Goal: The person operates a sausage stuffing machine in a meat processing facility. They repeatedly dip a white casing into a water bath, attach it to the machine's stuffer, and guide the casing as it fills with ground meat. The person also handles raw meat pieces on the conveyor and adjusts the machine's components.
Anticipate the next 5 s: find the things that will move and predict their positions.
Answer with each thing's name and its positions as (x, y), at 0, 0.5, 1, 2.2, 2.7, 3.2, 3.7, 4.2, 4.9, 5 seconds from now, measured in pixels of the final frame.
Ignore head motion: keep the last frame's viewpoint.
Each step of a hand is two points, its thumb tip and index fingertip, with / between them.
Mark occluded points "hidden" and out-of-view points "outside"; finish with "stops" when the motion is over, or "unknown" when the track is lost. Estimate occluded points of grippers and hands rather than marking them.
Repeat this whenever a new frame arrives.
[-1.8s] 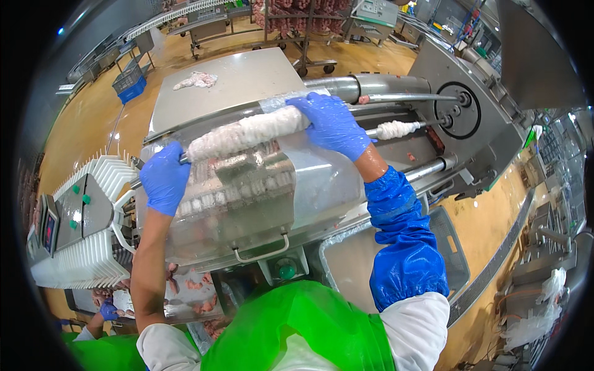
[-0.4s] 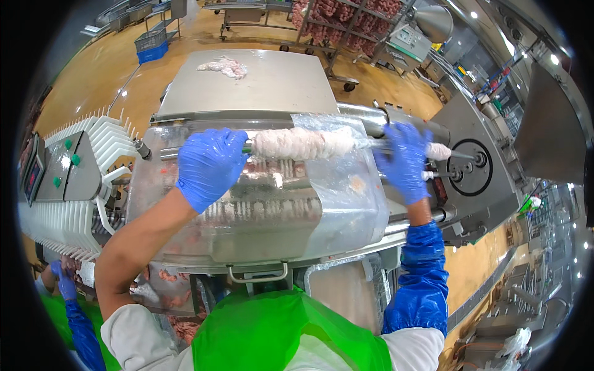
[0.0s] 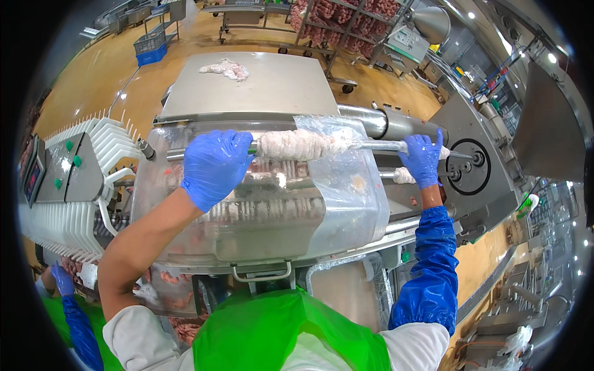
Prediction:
metal rod with white casing: (299, 145) (290, 144) (283, 144) (367, 304) (365, 306) hidden hidden hidden hidden hidden
bunched pinkish-white sausage casing: (442, 152) (430, 149) (430, 149) hidden (440, 155) stops
small pink sausage scrap: hidden hidden hidden hidden (364, 180) (364, 180) (364, 180) (337, 191) (316, 215) (316, 215)
left hand: (244, 156)/(243, 144) (241, 156)/(241, 143) (237, 156)/(239, 143) (385, 149)/(393, 137) (401, 144)/(394, 136) (271, 188)/(258, 185) (240, 302)/(237, 308) (259, 291)/(252, 286) (259, 296)/(247, 292) (260, 295)/(247, 291)
right hand: (397, 149)/(399, 141) (370, 150)/(372, 142) (325, 153)/(319, 133) (341, 310)/(339, 309) (360, 307)/(358, 315) (410, 214)/(408, 211) (353, 191)/(349, 188) (346, 205)/(348, 192) (407, 248)/(414, 245) (408, 248)/(414, 246)

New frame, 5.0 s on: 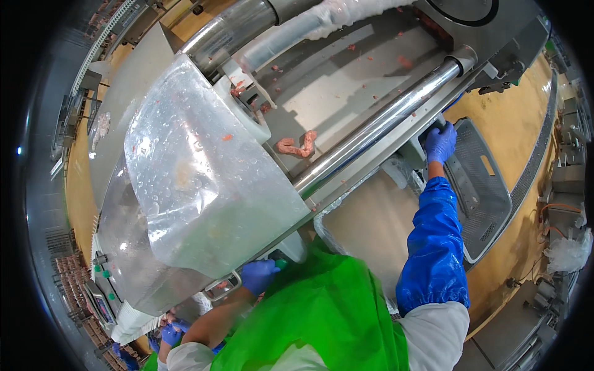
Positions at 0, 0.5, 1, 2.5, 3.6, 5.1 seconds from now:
bunched pinkish-white sausage casing: (360, 9) (360, 9) (360, 9) (360, 9) (320, 54) hidden
small pink sausage scrap: (298, 147) (298, 147) (298, 147) hidden (265, 261) (257, 270)
left hand: (281, 269)/(270, 269) (282, 268)/(270, 269) (281, 268)/(272, 268) (286, 232)/(308, 237) (258, 260)/(267, 270) (232, 278)/(243, 285)
right hand: (438, 128)/(446, 121) (439, 128)/(445, 120) (439, 128)/(446, 119) (306, 226)/(309, 222) (313, 83)/(305, 84) (363, 101)/(363, 89)

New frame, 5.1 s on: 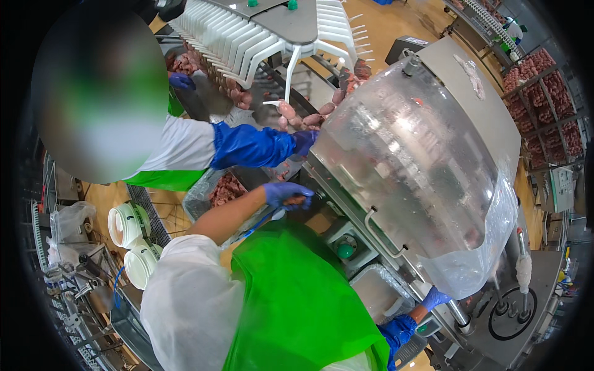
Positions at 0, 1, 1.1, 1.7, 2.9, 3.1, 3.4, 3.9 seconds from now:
metal rod with white casing: hidden hidden hidden hidden (352, 309) (345, 320) (338, 316) (342, 281)
left hand: (314, 194)/(309, 207) (247, 209)/(248, 210) (250, 209)/(251, 210) (255, 232)/(255, 227) (386, 293)/(398, 300) (357, 293)/(365, 292) (335, 289)/(339, 287) (328, 246)/(335, 249)
right hand: (449, 283)/(455, 281) (368, 332)/(379, 333) (362, 337)/(371, 339) (309, 307)/(310, 309) (315, 340)/(322, 340) (325, 345)/(333, 345) (332, 346)/(343, 340) (337, 354)/(355, 357)

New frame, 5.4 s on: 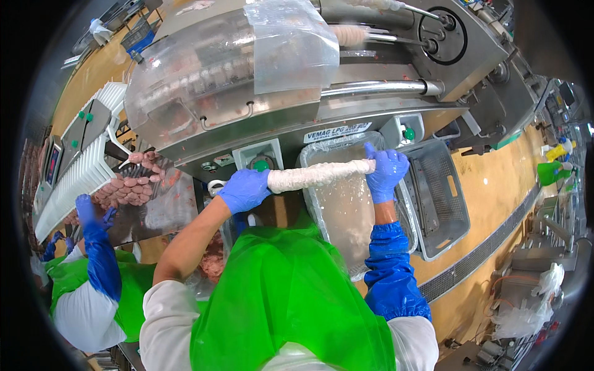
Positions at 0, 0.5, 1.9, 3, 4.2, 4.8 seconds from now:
metal rod with white casing: (314, 174) (324, 167) (365, 110) (324, 147) (356, 66) (309, 155)
left hand: (272, 190)/(263, 181) (261, 189)/(253, 175) (294, 175)/(287, 150) (255, 162)/(258, 130) (331, 188)/(331, 170) (252, 157)/(257, 139)
right hand: (369, 147)/(377, 159) (382, 139)/(390, 153) (316, 135)/(307, 141) (426, 124)/(409, 116) (315, 144)/(320, 132) (342, 157)/(343, 150)

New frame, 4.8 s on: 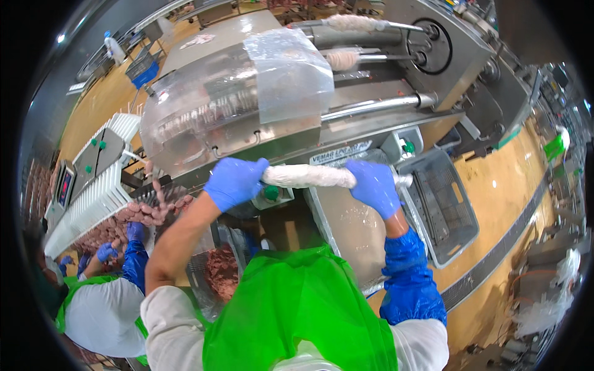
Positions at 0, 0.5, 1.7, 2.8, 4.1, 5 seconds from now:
metal rod with white casing: (314, 176) (331, 166) (372, 178) (357, 207) (349, 172) (349, 172)
bunched pinkish-white sausage casing: (343, 60) (343, 60) (343, 60) (343, 60) (329, 69) (329, 58)
left hand: (263, 182)/(266, 165) (280, 190)/(284, 171) (326, 207)/(324, 187) (272, 183)/(276, 172) (326, 34)/(324, 32) (325, 35)/(319, 36)
right hand: (344, 175)/(344, 170) (383, 157)/(387, 143) (407, 162)/(401, 154) (387, 195)/(378, 194) (341, 82)/(336, 80) (354, 32)/(359, 22)

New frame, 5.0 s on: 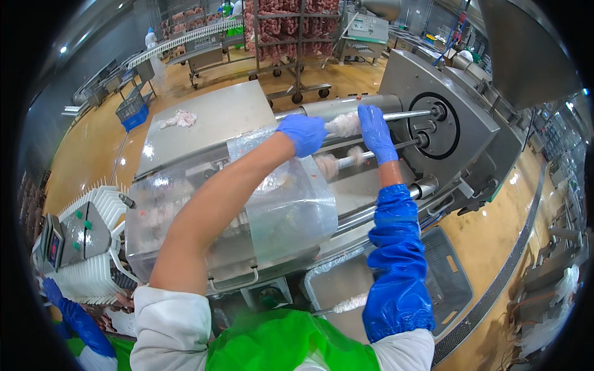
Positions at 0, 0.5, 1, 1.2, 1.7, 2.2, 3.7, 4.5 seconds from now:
bunched white sausage casing: (347, 124) (353, 124) (378, 121) (381, 119) (397, 116) (343, 125) (348, 123) (348, 123)
left hand: (321, 135)/(314, 134) (246, 162)/(236, 174) (210, 154)/(207, 122) (264, 136)/(267, 105) (305, 138)/(297, 132) (320, 136)/(313, 130) (222, 296)/(220, 292) (269, 302)/(266, 300)
right hand: (353, 123)/(359, 108) (370, 123)/(373, 117) (333, 134)/(337, 121) (345, 125)/(345, 122) (350, 132)/(349, 104) (358, 126)/(357, 112) (326, 159)/(321, 148) (362, 200)/(361, 196)

